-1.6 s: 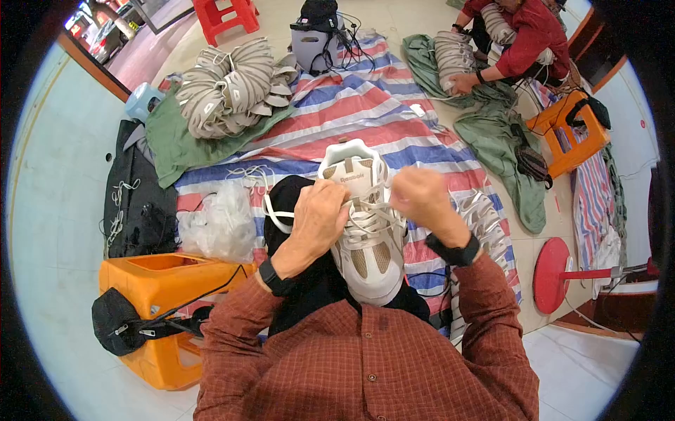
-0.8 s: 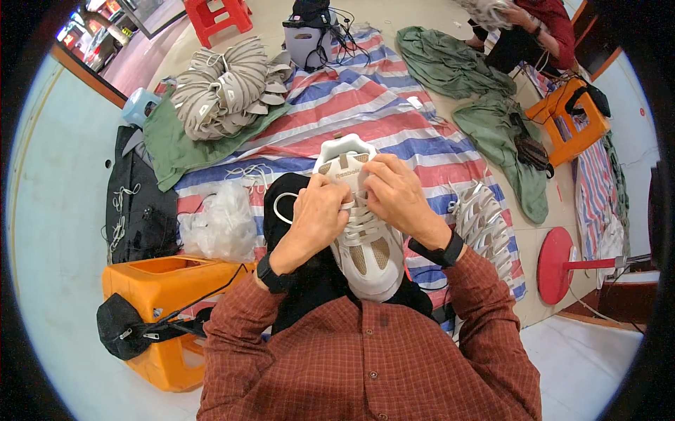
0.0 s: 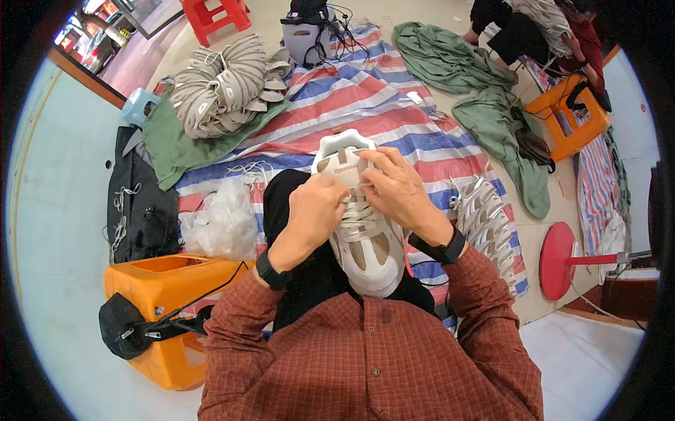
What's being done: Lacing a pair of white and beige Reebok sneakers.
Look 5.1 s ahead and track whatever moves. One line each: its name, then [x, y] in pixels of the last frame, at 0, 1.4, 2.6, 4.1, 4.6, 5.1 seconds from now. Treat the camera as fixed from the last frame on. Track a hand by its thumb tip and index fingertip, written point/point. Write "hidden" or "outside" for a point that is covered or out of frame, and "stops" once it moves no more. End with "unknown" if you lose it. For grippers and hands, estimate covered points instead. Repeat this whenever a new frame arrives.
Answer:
left hand: [341, 200]/[344, 194] [183, 194]/[180, 203] [296, 199]/[293, 183] [238, 231]/[240, 236] [199, 226]/[198, 223] [361, 211]/[355, 186]
right hand: [370, 186]/[371, 179] [457, 148]/[460, 141] [372, 192]/[379, 189] [493, 171]/[500, 175] [535, 192]/[536, 190] [380, 210]/[369, 193]

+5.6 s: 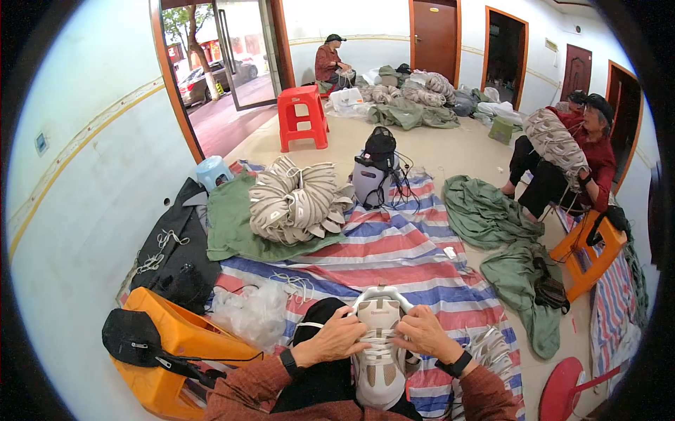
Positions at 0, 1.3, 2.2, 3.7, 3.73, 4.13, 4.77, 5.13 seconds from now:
left hand: [369, 346]/[363, 336] [245, 308]/[248, 307] [195, 265]/[197, 263] [353, 314]/[354, 318] [354, 318]/[354, 322] [355, 333]/[354, 338] [355, 330]/[352, 329] [358, 331]/[355, 329]
right hand: [395, 342]/[401, 332] [510, 334]/[510, 334] [512, 339]/[506, 336] [397, 314]/[398, 308] [392, 316]/[392, 310] [372, 329]/[371, 325] [372, 330]/[368, 325] [375, 327]/[376, 324]

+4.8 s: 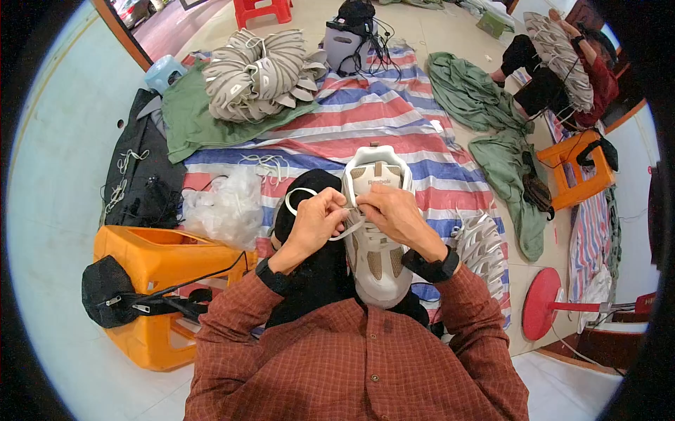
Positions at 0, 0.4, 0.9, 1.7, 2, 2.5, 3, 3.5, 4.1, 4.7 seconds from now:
white shoelace: [365, 225] [366, 224] [379, 214] [376, 218] [372, 219] [379, 217] [383, 220] [382, 226] [368, 212] [376, 213]
left hand: [346, 210]/[343, 209] [350, 211]/[347, 209] [349, 212]/[347, 209] [345, 208]/[337, 204] [337, 206]/[329, 200] [334, 190]/[332, 186] [395, 194]/[393, 191] [397, 203]/[397, 198] [222, 175]/[218, 174] [336, 185]/[338, 172]
right hand: [367, 210]/[361, 203] [371, 205]/[371, 202] [466, 164]/[470, 154] [381, 202]/[379, 185] [376, 206]/[381, 198] [413, 177]/[416, 178] [413, 207]/[409, 185] [408, 208]/[412, 190] [397, 195]/[393, 188] [412, 234]/[415, 218]

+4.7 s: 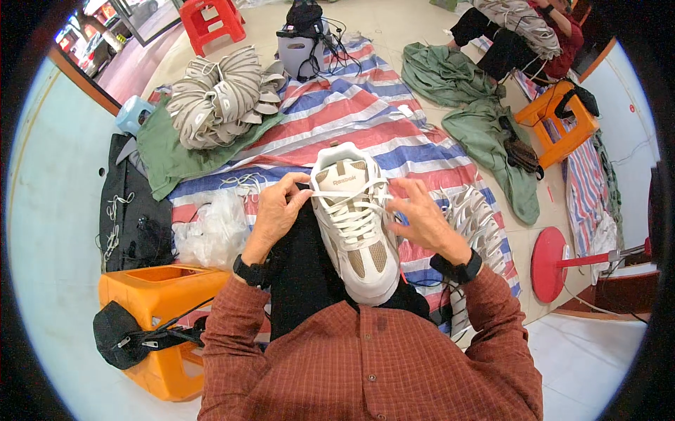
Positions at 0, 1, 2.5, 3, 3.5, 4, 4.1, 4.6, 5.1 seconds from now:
left hand: [307, 193]/[307, 179] [252, 213]/[244, 198] [186, 238]/[186, 234] [254, 171]/[259, 163] [357, 174]/[362, 179] [363, 177]/[368, 182] [329, 169]/[334, 172] [324, 212]/[323, 221] [321, 208]/[321, 218]
right hand: [393, 225]/[392, 209] [376, 199]/[373, 181] [516, 176]/[512, 175] [393, 190]/[389, 188] [384, 187]/[383, 194] [380, 189]/[384, 193] [382, 184]/[385, 184] [338, 196]/[335, 192] [339, 208]/[333, 199]

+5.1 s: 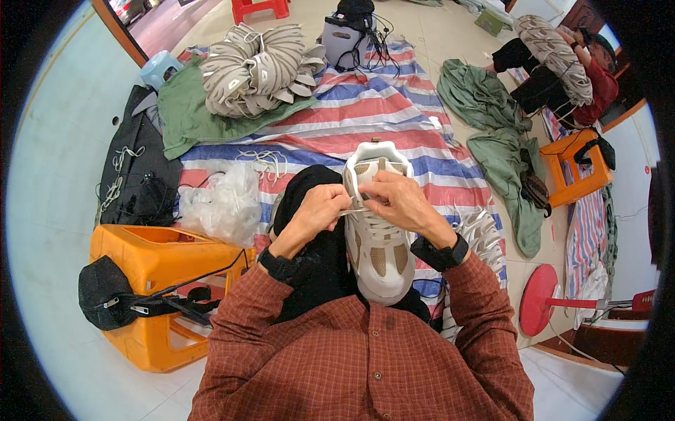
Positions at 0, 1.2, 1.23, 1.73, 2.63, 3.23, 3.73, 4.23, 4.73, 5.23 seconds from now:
white shoelace: [378, 221] [382, 209] [381, 209] [378, 211] [378, 210] [382, 210] [382, 211] [383, 215] [383, 219] [375, 204]
left hand: [349, 199]/[346, 209] [352, 195]/[343, 193] [352, 196]/[341, 193] [351, 206]/[341, 198] [338, 199]/[332, 190] [375, 165]/[373, 160] [389, 175]/[390, 171] [397, 190]/[397, 186] [394, 186]/[390, 179] [208, 162]/[203, 162]
right hand: [369, 203]/[364, 192] [446, 169]/[449, 154] [428, 173]/[430, 156] [396, 192]/[398, 188] [400, 190]/[400, 185] [413, 182]/[414, 175] [415, 188]/[408, 170] [410, 197]/[406, 176] [409, 194]/[413, 178] [404, 186]/[407, 173]

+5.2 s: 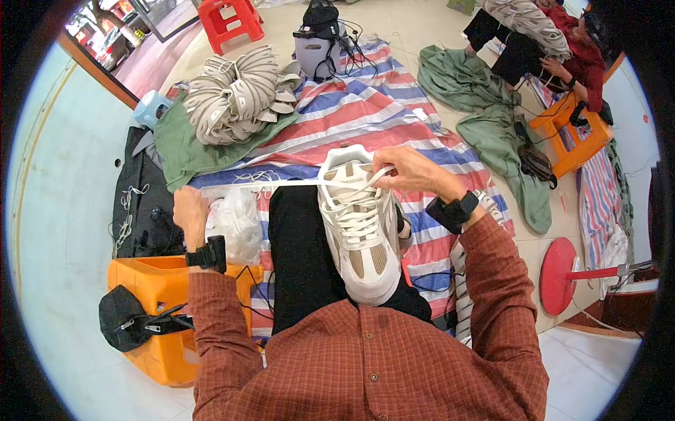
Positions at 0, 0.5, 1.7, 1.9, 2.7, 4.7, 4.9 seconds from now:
left hand: [199, 192]/[196, 193] [302, 186]/[301, 177] [247, 181]/[250, 172] [304, 167]/[303, 152] [369, 176]/[372, 181] [326, 195]/[322, 192] [316, 198]/[314, 197]
right hand: [378, 184]/[380, 171] [397, 188]/[392, 172] [409, 187]/[403, 173] [395, 186]/[393, 184] [386, 183]/[388, 180] [337, 192]/[338, 191] [368, 168]/[373, 169]

